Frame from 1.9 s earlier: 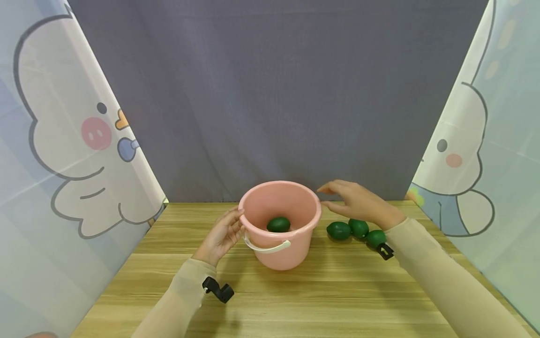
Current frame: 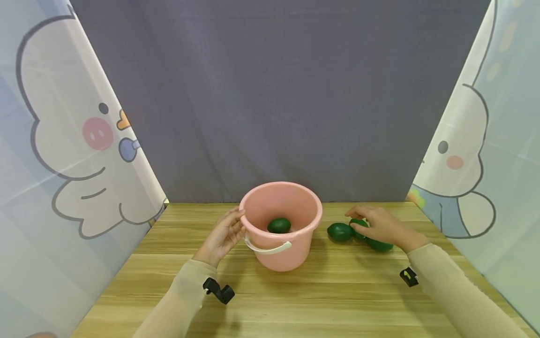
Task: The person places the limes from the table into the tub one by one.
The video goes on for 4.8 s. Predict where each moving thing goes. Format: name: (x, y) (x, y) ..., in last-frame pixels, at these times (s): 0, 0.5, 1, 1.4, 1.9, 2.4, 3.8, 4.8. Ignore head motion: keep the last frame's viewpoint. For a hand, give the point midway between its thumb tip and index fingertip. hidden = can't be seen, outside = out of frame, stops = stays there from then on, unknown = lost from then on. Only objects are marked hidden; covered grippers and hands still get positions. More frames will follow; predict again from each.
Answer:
right hand: (352, 224) (350, 228) (346, 230) (341, 233) (338, 235) (333, 236) stops

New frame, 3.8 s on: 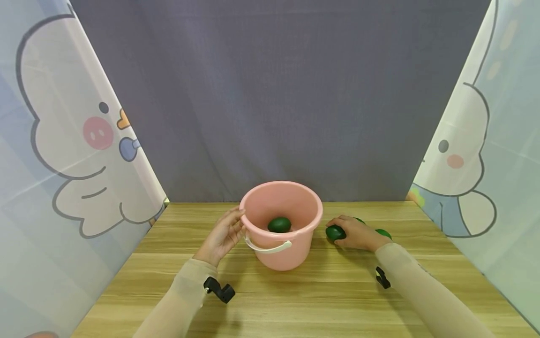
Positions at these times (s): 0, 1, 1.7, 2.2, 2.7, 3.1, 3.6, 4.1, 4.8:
green lime: (337, 233) (337, 230) (339, 226) (339, 225) (341, 223) (341, 221) (340, 219) (342, 217) (342, 208)
right hand: (334, 238) (333, 234) (334, 230) (334, 229) (336, 227) (336, 226) (336, 224) (339, 220) (339, 213)

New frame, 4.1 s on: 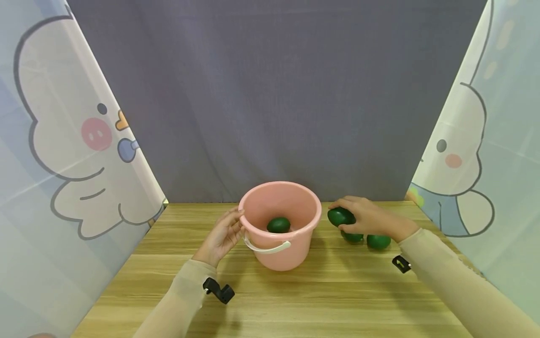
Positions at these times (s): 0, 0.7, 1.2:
green lime: (341, 217) (341, 208) (341, 205)
right hand: (338, 220) (338, 213) (337, 210)

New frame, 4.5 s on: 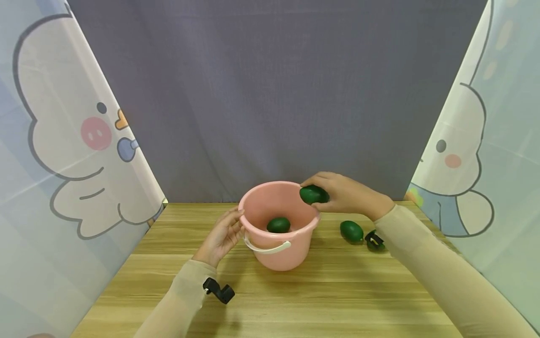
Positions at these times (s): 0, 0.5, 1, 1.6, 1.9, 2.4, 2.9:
green lime: (314, 194) (309, 196) (303, 198) (294, 201) (270, 222) stops
right hand: (308, 199) (303, 200) (296, 202) (291, 205) (292, 205) (298, 207) (305, 205)

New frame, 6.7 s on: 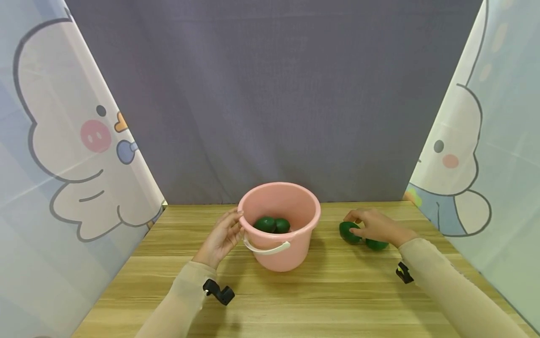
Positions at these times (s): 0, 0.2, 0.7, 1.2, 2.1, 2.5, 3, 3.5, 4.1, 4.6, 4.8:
right hand: (351, 229) (351, 230) (349, 232) (348, 233) (344, 235) (342, 236) (342, 233) (342, 235) (343, 236) (344, 233) (344, 231)

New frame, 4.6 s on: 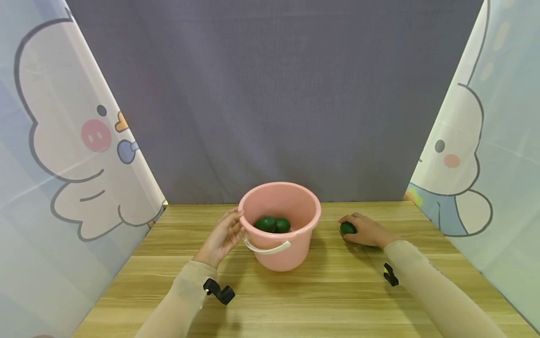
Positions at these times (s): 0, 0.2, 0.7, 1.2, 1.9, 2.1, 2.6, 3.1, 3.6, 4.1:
green lime: (348, 229) (349, 228) (350, 226) (351, 225) (352, 222) (353, 221) (352, 219) (352, 215) (352, 211) (351, 208)
right hand: (344, 233) (345, 231) (345, 230) (346, 229) (348, 226) (348, 225) (346, 222) (346, 218) (346, 214) (345, 209)

